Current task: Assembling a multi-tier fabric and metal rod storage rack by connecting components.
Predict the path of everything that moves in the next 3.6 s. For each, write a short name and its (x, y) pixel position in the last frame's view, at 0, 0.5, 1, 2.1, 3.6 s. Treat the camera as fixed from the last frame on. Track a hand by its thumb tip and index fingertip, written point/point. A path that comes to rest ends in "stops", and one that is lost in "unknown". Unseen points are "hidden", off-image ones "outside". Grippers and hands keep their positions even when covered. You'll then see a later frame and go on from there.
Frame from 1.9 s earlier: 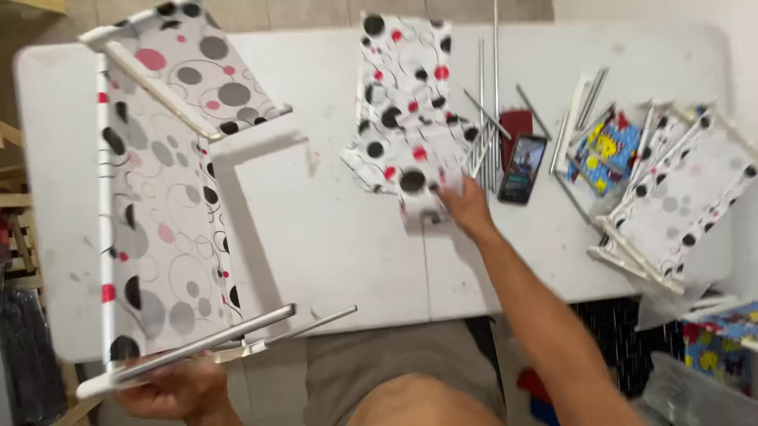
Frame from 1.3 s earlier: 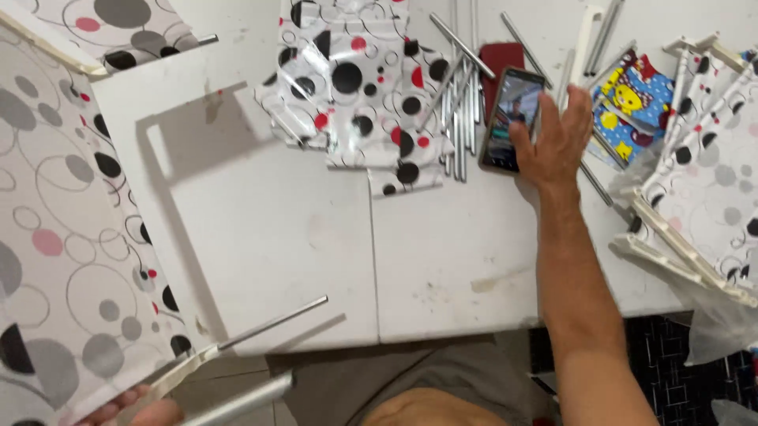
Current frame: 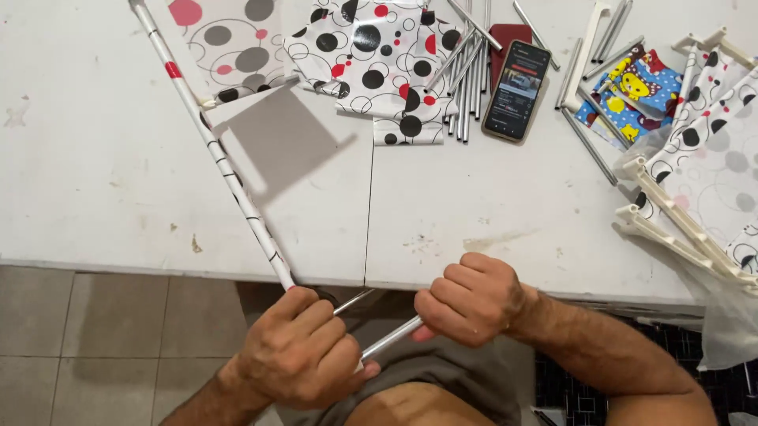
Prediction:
large dotted fabric shelf panel: (219, 160) (176, 157) (198, 151) (166, 181) hidden
small dotted fabric sleeve: (231, 45) (169, 44) (183, 41) (167, 65) hidden
white plastic side bracket: hidden (104, 65) (122, 57) (97, 88) hidden
white plastic side bracket: hidden (332, 333) hidden (339, 372) hidden
short metal rod: (400, 333) (392, 273) (387, 288) (381, 329) hidden
short metal rod: hidden (207, 93) (224, 83) (207, 119) hidden
left hand: (381, 365)/(328, 361) (358, 323)/(314, 328) (393, 342)/(340, 320) (366, 384)/(318, 368) unknown
right hand: (411, 336)/(432, 297) (505, 108)/(529, 94) (414, 307)/(399, 271) (388, 335)/(404, 292) (498, 28)/(510, 74)

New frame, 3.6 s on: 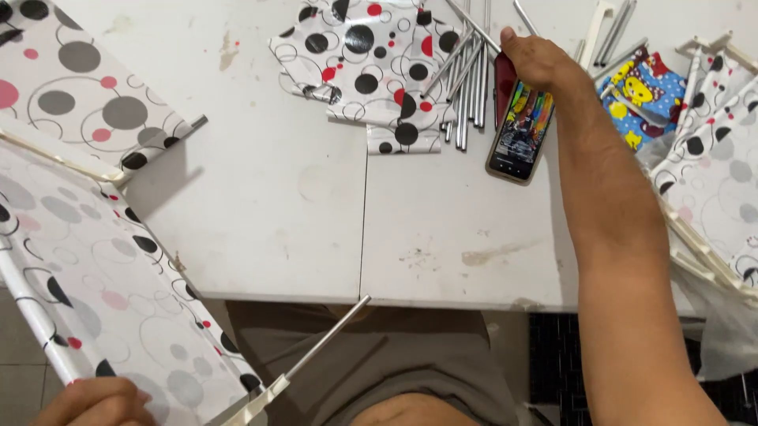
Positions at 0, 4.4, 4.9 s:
large dotted fabric shelf panel: hidden (221, 208) (162, 265)
small dotted fabric sleeve: hidden (412, 255) (369, 303)
white plastic side bracket: hidden (355, 294) (292, 375)
short metal rod: hidden (468, 252) (425, 283)
right hand: (500, 25)/(511, 74) (381, 276)/(391, 275) (380, 292)/(372, 248)

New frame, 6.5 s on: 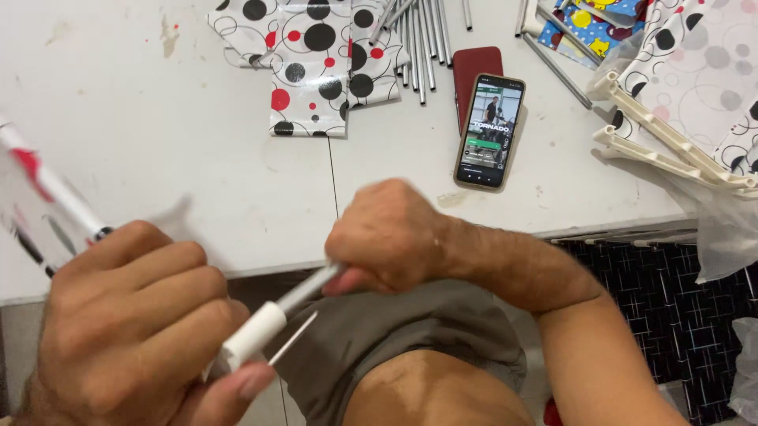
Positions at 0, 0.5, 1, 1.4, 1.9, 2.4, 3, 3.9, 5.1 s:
large dotted fabric shelf panel: (47, 207) (75, 301) (74, 285) (73, 259) (12, 357) (12, 317) outside (190, 363) (206, 268)
white plastic side bracket: (243, 343) (162, 402) hidden hidden hidden hidden (261, 353) (124, 330) (385, 251)
white plastic side bracket: outside outside (23, 193) (67, 214) (38, 313) (38, 264) outside hidden (63, 246)
short metal rod: (314, 285) (394, 152) (443, 70) stops
short metal rod: (293, 338) (309, 300) (325, 338) (343, 322) (307, 364) (302, 369) (307, 297) (434, 68) hidden
left hand: (250, 381)/(201, 342) outside/(104, 355) unknown
right hand: (341, 280)/(350, 258) (405, 82)/(429, 36) (333, 340)/(355, 299) (356, 331)/(355, 282) (341, 356)/(321, 330) (341, 354)/(314, 337) (334, 298)/(314, 264) (416, 89)/(440, 35) (367, 259)/(370, 242)

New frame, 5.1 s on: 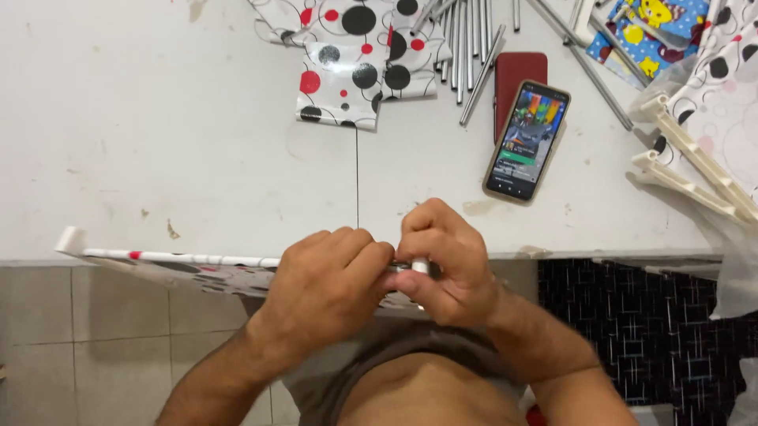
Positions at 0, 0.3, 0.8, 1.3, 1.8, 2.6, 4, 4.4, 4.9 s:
large dotted fabric shelf panel: (225, 275) (216, 287) (151, 305) (80, 322) (75, 338) (178, 334) (213, 330) (190, 302) (193, 302)
white plastic side bracket: (419, 275) (422, 304) (405, 287) hidden hidden (422, 315) (363, 319) (355, 336) (397, 333)
white plastic side bracket: (73, 243) (47, 259) outside outside (8, 329) (73, 330) (31, 284) (15, 237) (33, 319)
left hand: (397, 271)/(371, 275) (404, 297)/(361, 302) (378, 259)/(344, 274) (358, 288)/(352, 309) (390, 323)/(351, 337) (391, 354)/(364, 331) (347, 183)/(310, 205) (357, 211)/(366, 182) (361, 346)/(315, 360)
right hand: (401, 284)/(402, 262) (396, 330)/(406, 302) (360, 279)/(395, 267) (372, 312)/(415, 291) (379, 340)/(426, 318) (394, 355)/(402, 326) outside/(381, 409) outside/(306, 396) (387, 410)/(370, 379)

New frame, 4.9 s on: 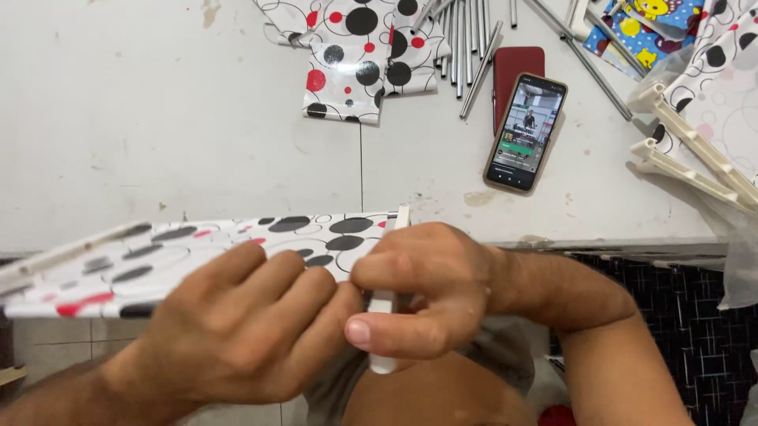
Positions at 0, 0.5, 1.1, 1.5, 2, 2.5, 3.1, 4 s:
large dotted fabric shelf panel: (201, 254) (204, 279) (193, 280) (226, 230) (248, 290) (199, 245) (178, 261) (255, 199)
white plastic side bracket: (388, 290) (411, 301) (406, 300) (209, 308) (353, 258) (391, 265) (401, 265) (270, 66)
white plastic side bracket: (65, 254) (80, 258) (78, 259) (109, 231) (145, 198) (81, 202) (41, 220) (105, 206)
left hand: (353, 298)/(313, 316) (353, 315)/(337, 347) (374, 318)/(313, 321) (215, 136)/(217, 126) (336, 203)/(335, 171) (344, 316)/(309, 332) (386, 322)/(344, 345) (389, 265)/(369, 251)
right hand: (379, 362)/(362, 328) (386, 340)/(417, 329) (389, 360)/(401, 348) (401, 357)/(369, 318) (339, 343)/(336, 327) (347, 347)/(348, 355) (403, 333)/(415, 334) (301, 111)/(297, 110)

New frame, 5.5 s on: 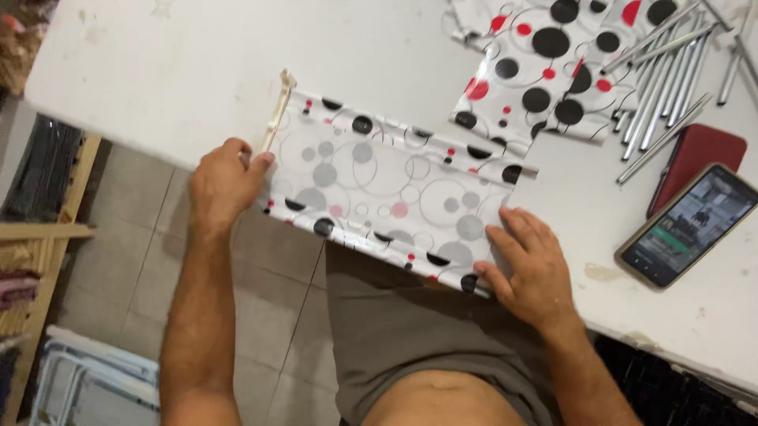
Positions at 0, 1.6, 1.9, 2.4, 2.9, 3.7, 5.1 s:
large dotted fabric shelf panel: (385, 195) (476, 40) stops
white plastic side bracket: (270, 136) (137, 320) (271, 176) (411, 155) (398, 139) (402, 84) (279, 60)
long metal rod: hidden (283, 297) (571, 152) (708, 239) (721, 190) (508, 176) (676, 140)
long metal rod: hidden (154, 176) (278, 50) (438, 43) (403, 31) (595, 118) hidden
left hand: (273, 153)/(252, 153) (158, 330)/(157, 317) (292, 202)/(297, 187) (450, 209)/(484, 229) (436, 196)/(467, 219) (407, 151)/(408, 146) (321, 132)/(338, 157)

